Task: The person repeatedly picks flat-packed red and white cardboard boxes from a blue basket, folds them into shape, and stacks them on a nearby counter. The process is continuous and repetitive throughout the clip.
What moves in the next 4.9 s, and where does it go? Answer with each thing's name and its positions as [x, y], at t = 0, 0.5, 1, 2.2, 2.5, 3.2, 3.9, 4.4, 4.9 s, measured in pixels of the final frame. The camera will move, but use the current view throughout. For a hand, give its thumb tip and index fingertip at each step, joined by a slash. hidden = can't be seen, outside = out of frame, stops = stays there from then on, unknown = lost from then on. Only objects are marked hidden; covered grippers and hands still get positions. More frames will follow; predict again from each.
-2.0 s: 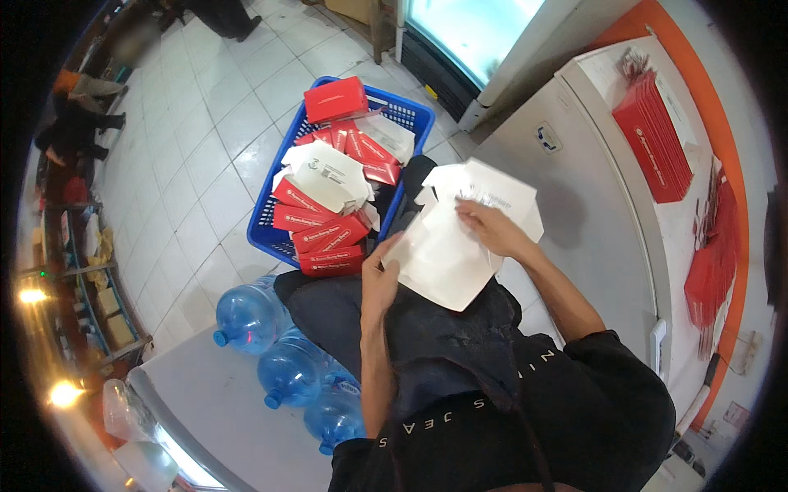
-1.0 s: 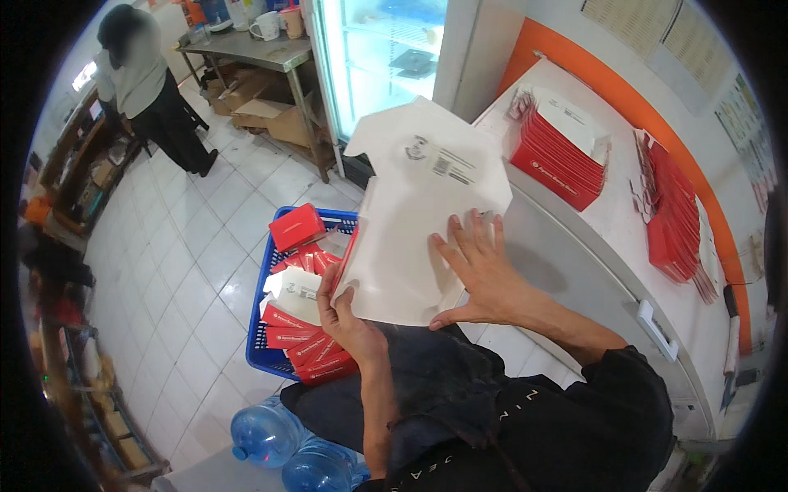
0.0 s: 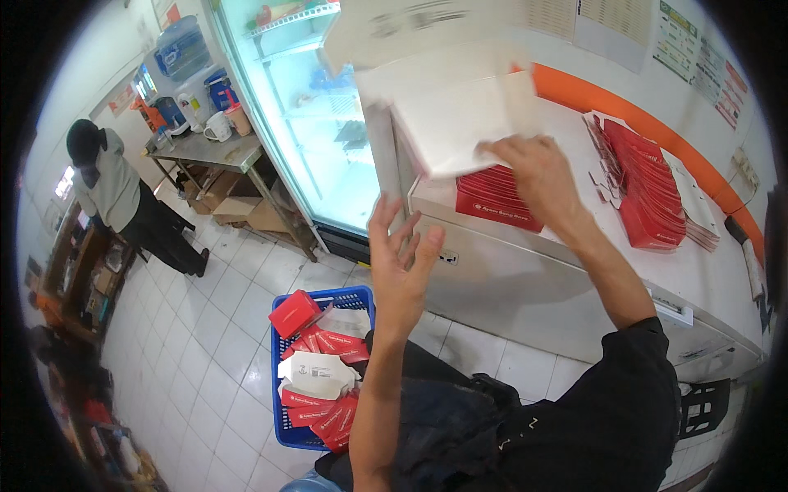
red and white cardboard box: [449, 86] [506, 155] [513, 162] [507, 164] stops
red and white cardboard box: [314, 378] [314, 378] [314, 378] [314, 378] [323, 384] [282, 388] [345, 386] [411, 378] [393, 352]
left hand: [434, 232]/[385, 197] [499, 246]/[508, 203] [500, 247]/[511, 205] [358, 369]/[331, 362] [365, 387]/[351, 382] [322, 402]/[317, 402] [415, 399]/[405, 391] [409, 409]/[391, 393] [410, 411]/[382, 386]
right hand: [510, 169]/[490, 155] [529, 183]/[511, 179] [504, 197]/[499, 157] [432, 354]/[418, 331] [442, 350]/[429, 325] [422, 366]/[405, 348] [420, 404]/[399, 391] [433, 396]/[417, 384] [406, 388]/[383, 344]

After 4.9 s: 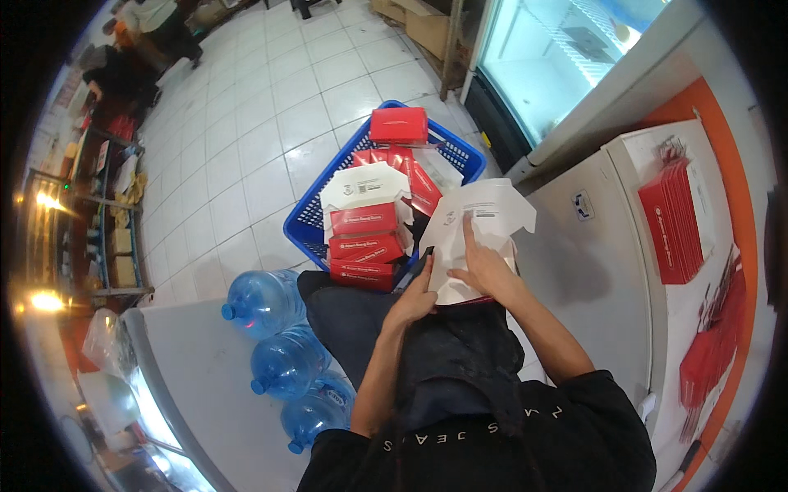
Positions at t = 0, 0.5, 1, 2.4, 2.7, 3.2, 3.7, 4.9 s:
red and white cardboard box: [474, 236] [466, 249] [699, 145] [704, 223] stops
red and white cardboard box: [366, 200] [366, 200] [366, 200] [368, 203] [356, 178] [368, 196] [362, 218] [481, 274]
left hand: [434, 298]/[429, 254] [416, 298]/[424, 266] [636, 199]/[613, 113] [385, 231]/[362, 209] [375, 220]/[375, 213] [390, 219]/[384, 221] [404, 234]/[404, 232] [468, 341]/[480, 332]
right hand: [452, 275]/[469, 220] [459, 320]/[465, 288] [671, 231]/[669, 203] [607, 251]/[609, 231] [516, 260]/[511, 242] [460, 283]/[450, 263] [411, 220]/[441, 191] [483, 272]/[484, 246]

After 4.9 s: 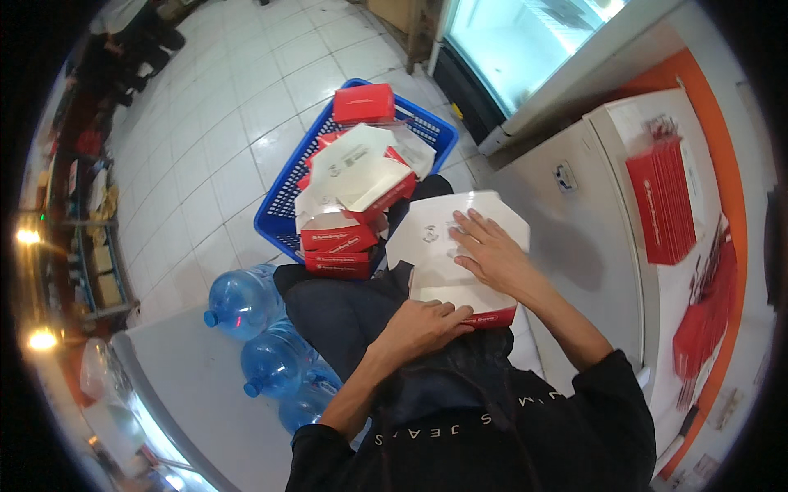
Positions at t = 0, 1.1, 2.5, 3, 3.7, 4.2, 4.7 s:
red and white cardboard box: [458, 258] [729, 192] [699, 216] [697, 205] stops
red and white cardboard box: [366, 175] [366, 175] [366, 175] [412, 183] [442, 236] stops
left hand: [451, 328]/[463, 317] [409, 270]/[410, 252] [351, 239]/[336, 223] [404, 248]/[417, 236] [430, 315]/[453, 311] [424, 309]/[440, 299] [419, 280]/[400, 258]
right hand: [460, 254]/[460, 226] [701, 212]/[704, 195] [695, 212]/[694, 204] [509, 236]/[494, 210] [434, 247]/[431, 217] [430, 240]/[423, 211] [435, 278]/[433, 251]

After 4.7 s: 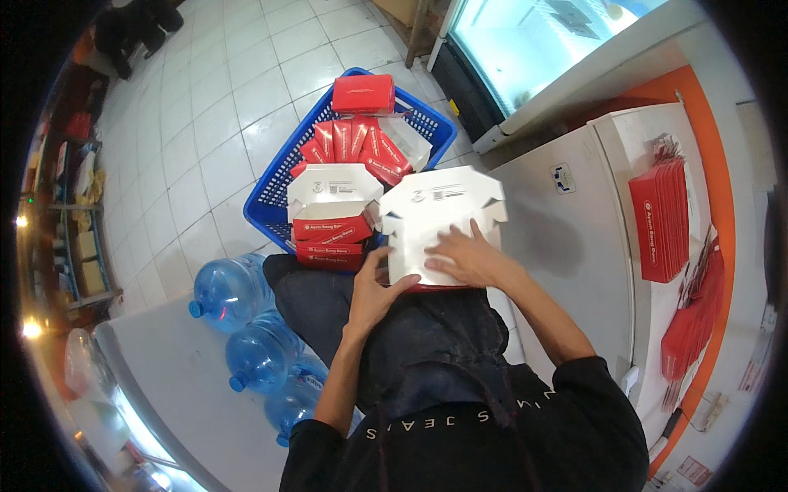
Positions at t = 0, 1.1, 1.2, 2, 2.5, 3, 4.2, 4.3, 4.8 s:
red and white cardboard box: [441, 228] [420, 244] [419, 244] [494, 169] [730, 188] [677, 198] [664, 202] [669, 203] [683, 210]
left hand: [417, 273]/[397, 251] [468, 274]/[464, 271] [468, 281]/[465, 278] [450, 241]/[474, 237] [596, 244]/[640, 235] [597, 266]/[646, 258] [568, 279]/[611, 248] [538, 273]/[573, 236] [332, 229]/[330, 217]
right hand: [432, 272]/[429, 245] [484, 292]/[485, 282] [477, 299]/[478, 287] [568, 260]/[557, 263] [702, 213]/[707, 205] [678, 171]/[674, 167] [645, 194]/[649, 172] [665, 185]/[672, 165] [723, 177]/[727, 162]

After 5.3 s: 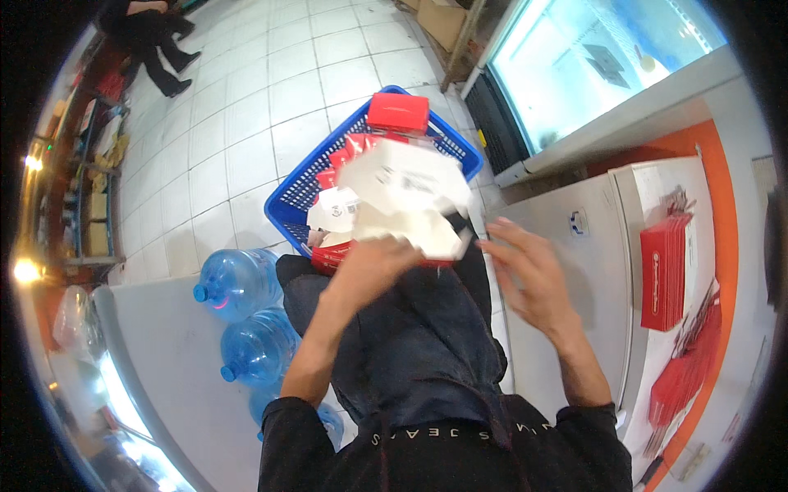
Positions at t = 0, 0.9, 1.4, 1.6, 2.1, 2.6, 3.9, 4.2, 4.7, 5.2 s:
red and white cardboard box: [406, 203] [469, 297] [475, 249] [471, 243] [430, 211] [388, 194] [490, 200] [527, 213] [511, 234] [503, 225]
left hand: [405, 266]/[413, 256] [454, 364]/[466, 336] [470, 332]/[476, 312] [474, 296]/[471, 289] [454, 246]/[456, 247] [429, 223]/[430, 216] [514, 224]/[515, 222] [523, 271]/[516, 262] [503, 290]/[488, 287] [437, 270]/[432, 249]
right hand: [497, 265]/[486, 245] [476, 296]/[481, 266] [497, 298]/[494, 283] [475, 301]/[475, 282] [467, 291]/[475, 267] [444, 256]/[450, 219] [519, 238]/[527, 211] [548, 239]/[544, 221] [527, 234]/[520, 231] [537, 208]/[521, 205]

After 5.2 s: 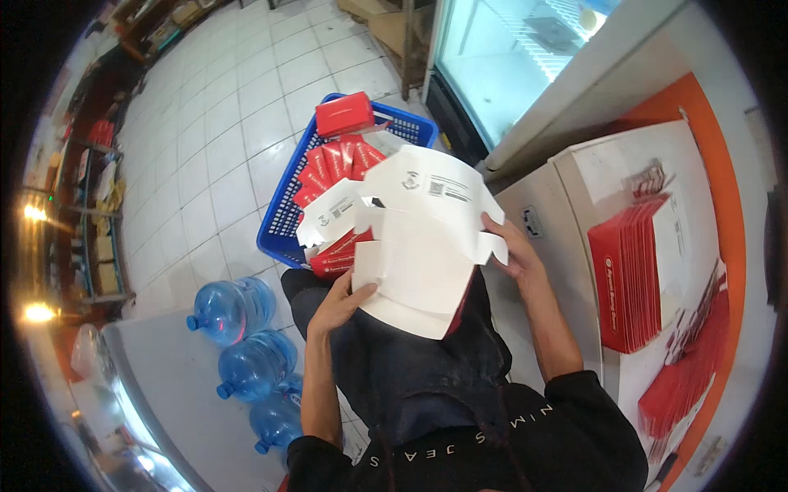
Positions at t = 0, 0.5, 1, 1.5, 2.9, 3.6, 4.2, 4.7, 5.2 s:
red and white cardboard box: [422, 240] [406, 231] [404, 134] [399, 192] [418, 204] [726, 234] [694, 253] [678, 245] [667, 250]
left hand: [378, 287]/[378, 266] [335, 236]/[338, 222] [342, 200]/[328, 169] [388, 236]/[348, 220] [470, 223]/[467, 214] [679, 303]/[685, 293] [658, 337]/[663, 330] [649, 200]/[633, 187] [611, 315]/[663, 264]
right hand: [483, 212]/[470, 210] [478, 232]/[476, 214] [488, 256]/[507, 216] [491, 249]/[489, 209] [473, 269]/[490, 229] [711, 369]/[739, 386] [660, 242]/[658, 250] [662, 263]/[669, 267] [675, 231]/[659, 214]

